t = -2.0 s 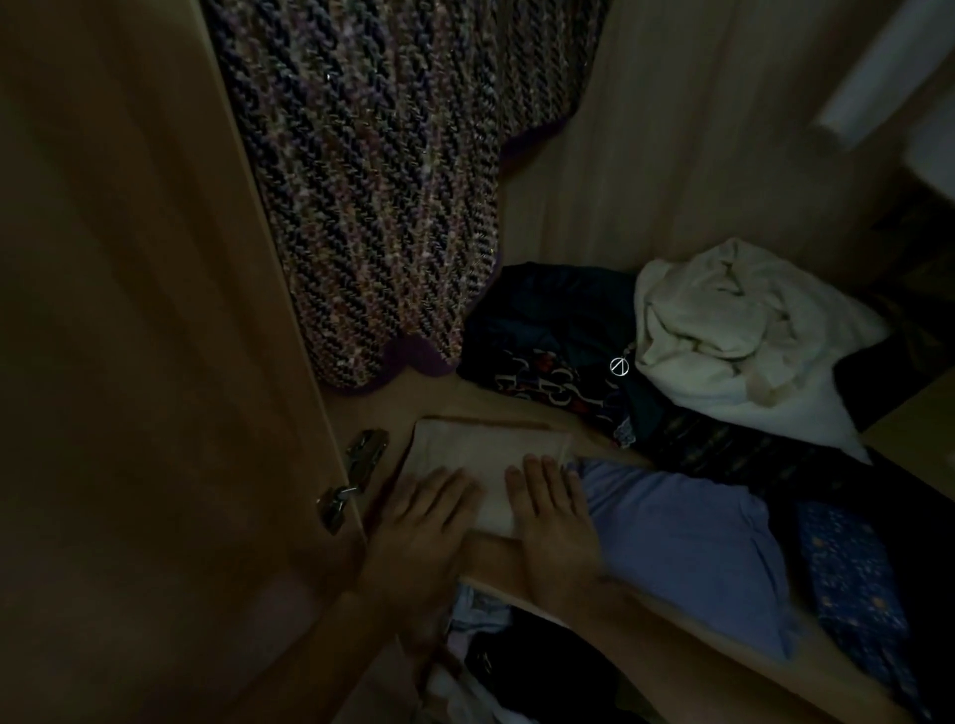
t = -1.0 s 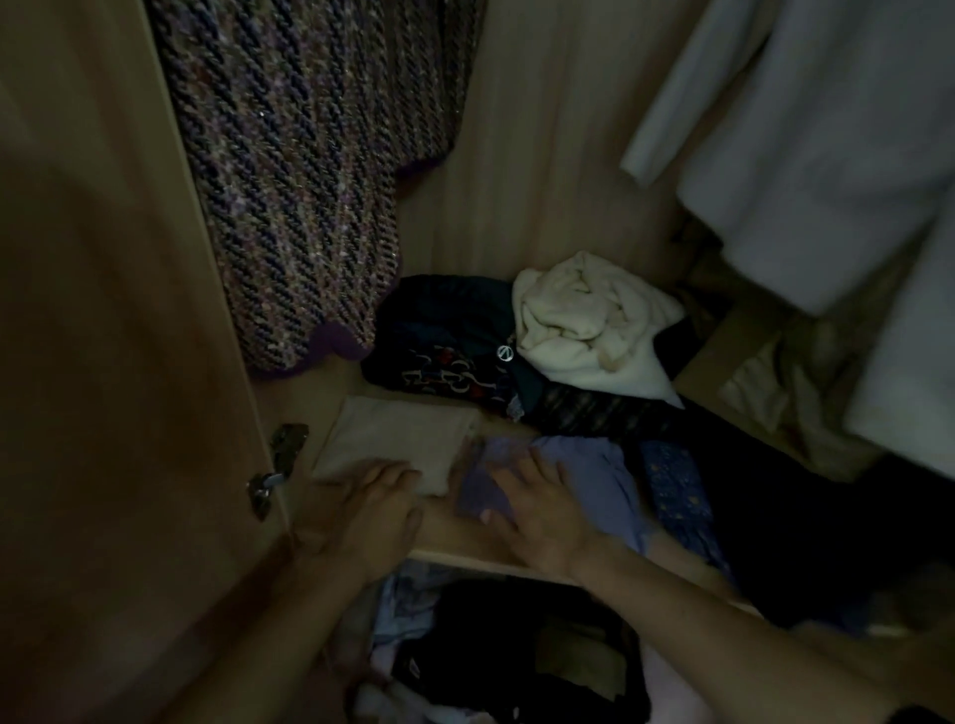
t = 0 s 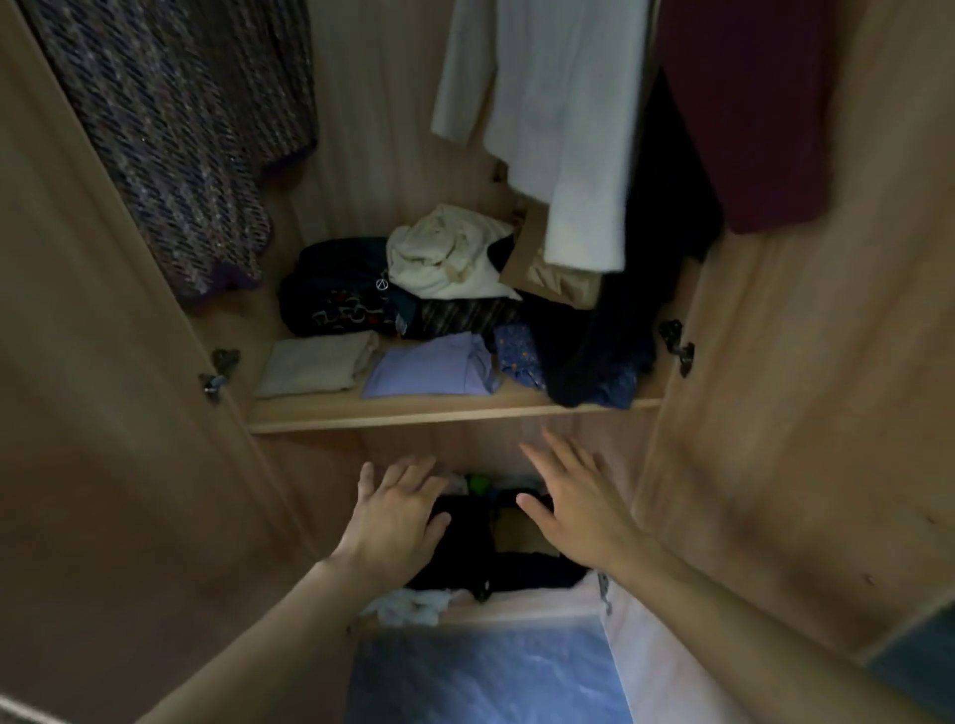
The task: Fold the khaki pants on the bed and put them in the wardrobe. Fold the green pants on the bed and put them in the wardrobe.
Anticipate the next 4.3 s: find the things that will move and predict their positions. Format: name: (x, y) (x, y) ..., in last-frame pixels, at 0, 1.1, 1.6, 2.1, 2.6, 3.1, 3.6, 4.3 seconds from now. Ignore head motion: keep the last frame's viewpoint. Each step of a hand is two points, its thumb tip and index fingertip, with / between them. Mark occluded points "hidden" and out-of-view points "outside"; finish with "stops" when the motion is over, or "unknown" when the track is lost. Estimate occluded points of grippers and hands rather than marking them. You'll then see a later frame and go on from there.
left hand: (444, 514)/(447, 477) outside unknown
right hand: (519, 491)/(525, 437) outside unknown

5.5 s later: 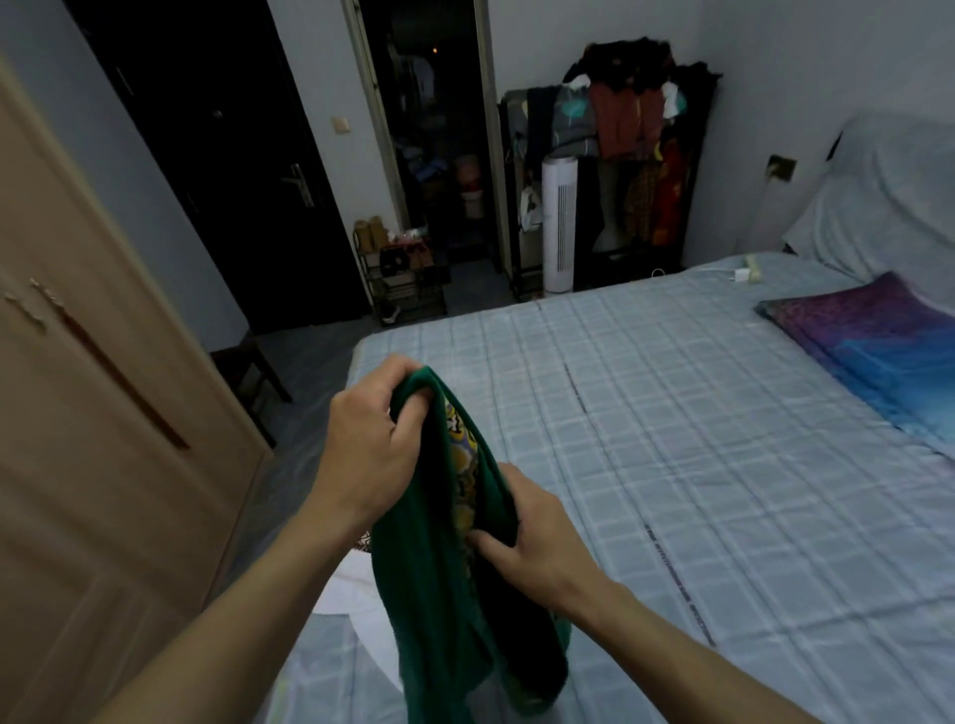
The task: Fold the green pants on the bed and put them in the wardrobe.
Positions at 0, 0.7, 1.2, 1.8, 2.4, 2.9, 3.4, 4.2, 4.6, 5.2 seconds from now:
green pants: (448, 560) (471, 583) (483, 643) (479, 649) (472, 645) (477, 652) (484, 657) (497, 664) (487, 642) (482, 636)
left hand: (425, 386)/(434, 392) (341, 406)/(346, 405) (329, 523)/(361, 512) (315, 543)/(345, 516) (301, 541)/(329, 515) (289, 543)/(304, 528) (291, 545)/(297, 536) (313, 571)/(320, 562) (296, 560)/(303, 534) (289, 547)/(275, 549)
right hand: (475, 532)/(472, 481) (640, 550)/(612, 541) (647, 496)/(634, 488) (624, 580)/(608, 551) (627, 590)/(616, 581) (645, 573)/(640, 574) (677, 576)/(668, 581) (707, 553)/(677, 571) (696, 539)/(678, 524) (684, 504)/(692, 504)

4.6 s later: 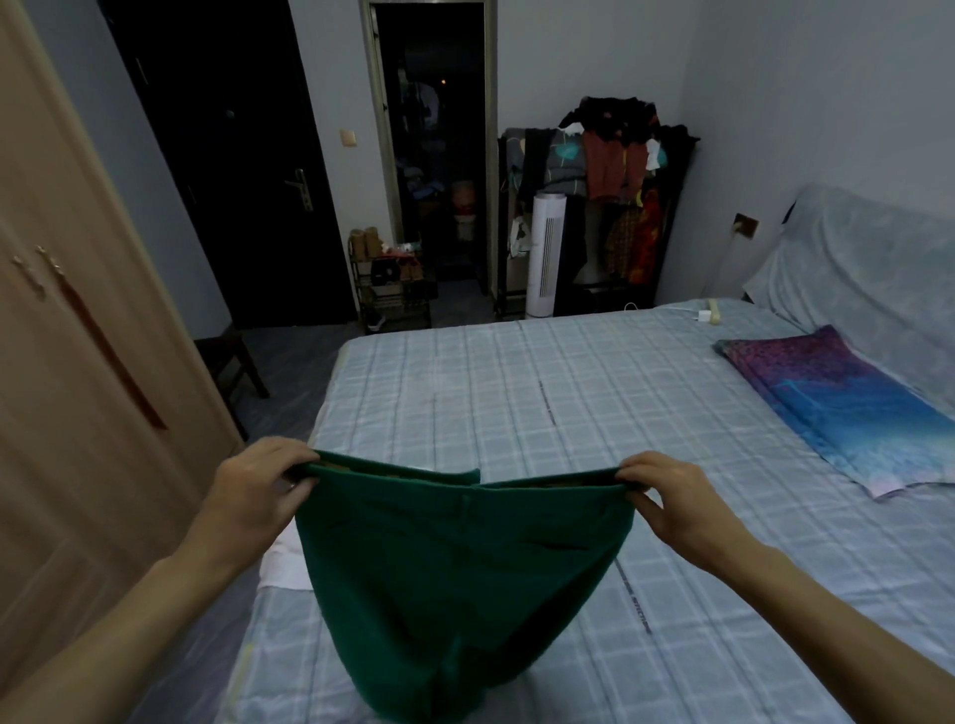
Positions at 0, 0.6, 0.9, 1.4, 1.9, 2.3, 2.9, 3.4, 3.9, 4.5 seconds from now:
green pants: (455, 575) (453, 563) (452, 559) (457, 544) (452, 572) (463, 600) (474, 629) (486, 630) (482, 611) (478, 581)
left hand: (304, 490)/(314, 466) (305, 472)/(295, 470) (301, 471)/(311, 454) (335, 441)/(330, 442) (455, 443)/(449, 447) (453, 489)/(461, 474) (443, 598)/(443, 536) (456, 657)/(458, 606) (429, 570)/(407, 551) (425, 524)/(421, 502)
right hand: (629, 496)/(616, 484) (621, 467)/(626, 464) (617, 458)/(604, 439) (609, 429)/(607, 433) (467, 440)/(474, 445) (449, 478)/(457, 468) (512, 542)/(496, 521) (528, 533)/(516, 520) (551, 521)/(541, 510) (554, 496)/(547, 485)

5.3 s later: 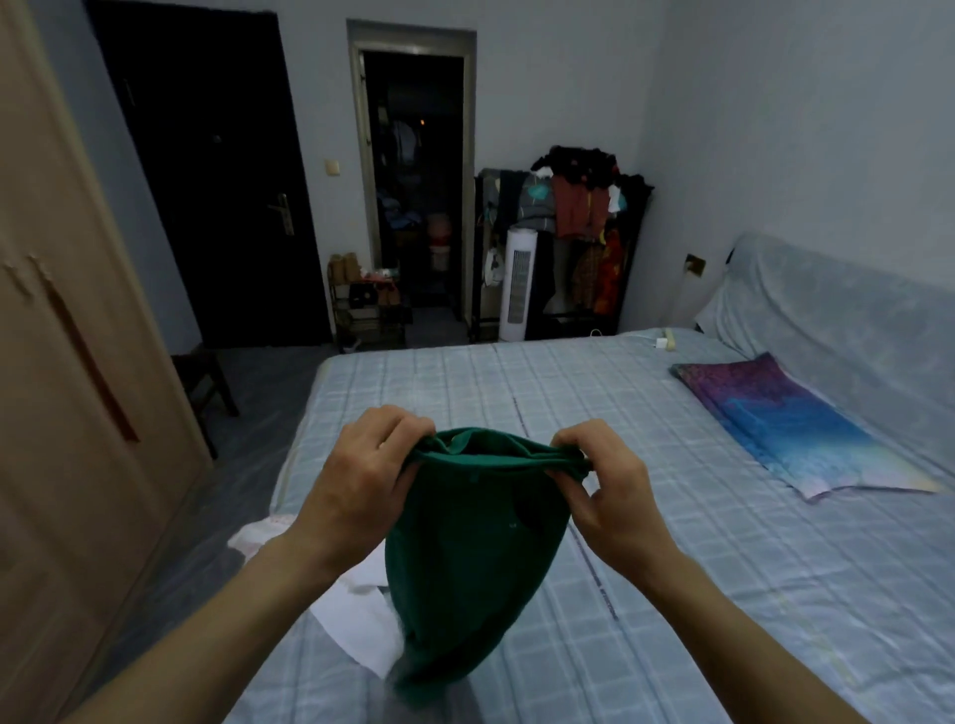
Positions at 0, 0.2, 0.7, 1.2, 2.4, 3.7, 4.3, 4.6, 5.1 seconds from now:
green pants: (475, 552) (516, 619) outside hidden hidden (569, 536) (528, 481) (525, 495) (546, 557)
left hand: (422, 452)/(429, 436) (434, 482)/(445, 453) unknown
right hand: (555, 466)/(555, 454) (609, 485)/(610, 480) outside outside unknown

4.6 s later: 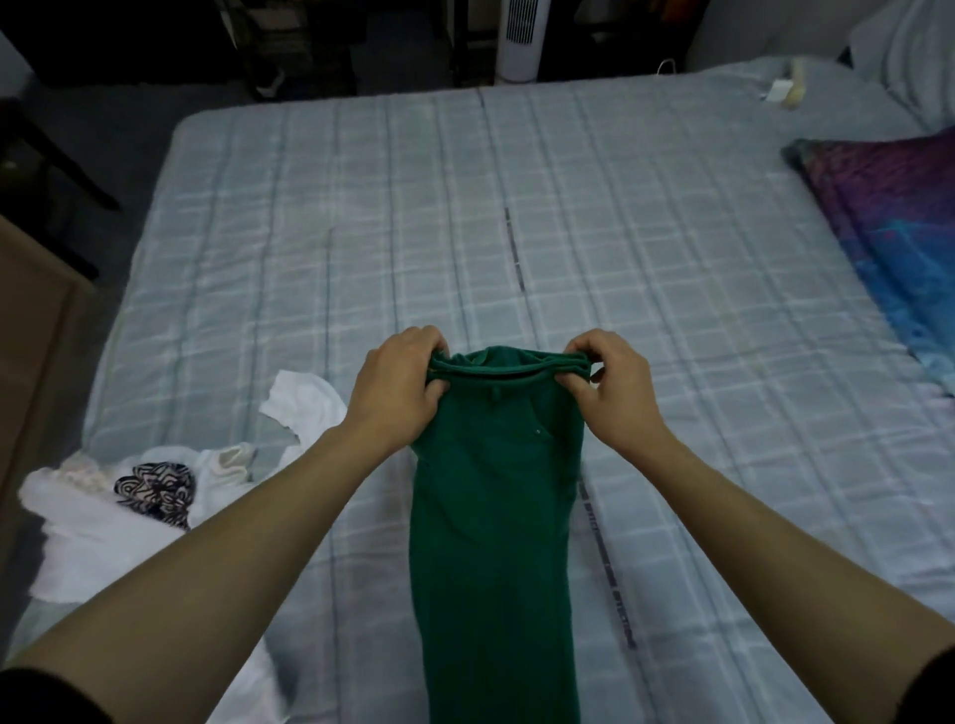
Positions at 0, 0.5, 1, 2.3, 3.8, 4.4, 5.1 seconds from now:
green pants: (494, 537) outside outside (500, 717) (496, 617) outside outside
left hand: (441, 380)/(441, 362) (439, 633)/(459, 609) outside outside (422, 555)/(429, 542) outside outside
right hand: (565, 373)/(568, 364) (625, 621)/(620, 607) outside outside/(519, 708) (571, 539)/(562, 526) outside outside

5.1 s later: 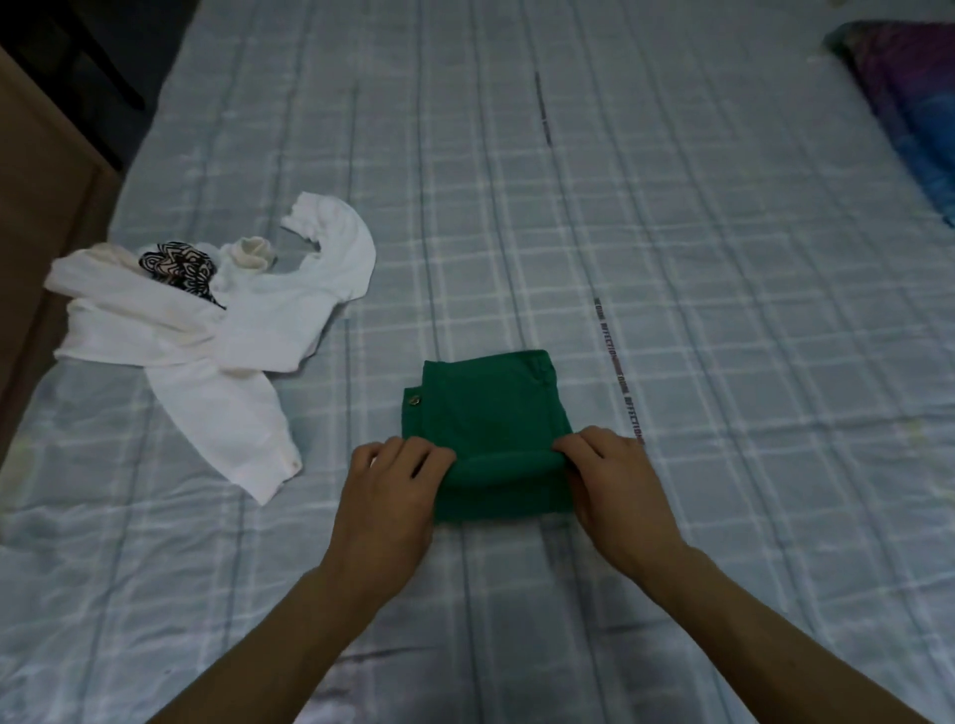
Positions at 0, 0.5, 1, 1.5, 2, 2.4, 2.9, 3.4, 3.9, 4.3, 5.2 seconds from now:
green pants: (486, 437) (493, 415) (485, 415) (485, 417) (487, 415) (487, 415) (320, 684) hidden hidden hidden hidden
left hand: (410, 512)/(443, 470) (428, 378)/(442, 364) (467, 416)/(461, 385) (467, 422)/(463, 383) (451, 485)/(470, 431) (412, 464)/(440, 421) outside unknown
right hand: (588, 488)/(560, 459) (542, 362)/(531, 344) (489, 416)/(488, 375) (490, 417)/(491, 372) (531, 492)/(509, 423) (553, 454)/(523, 408) (619, 603)/(517, 565) unknown

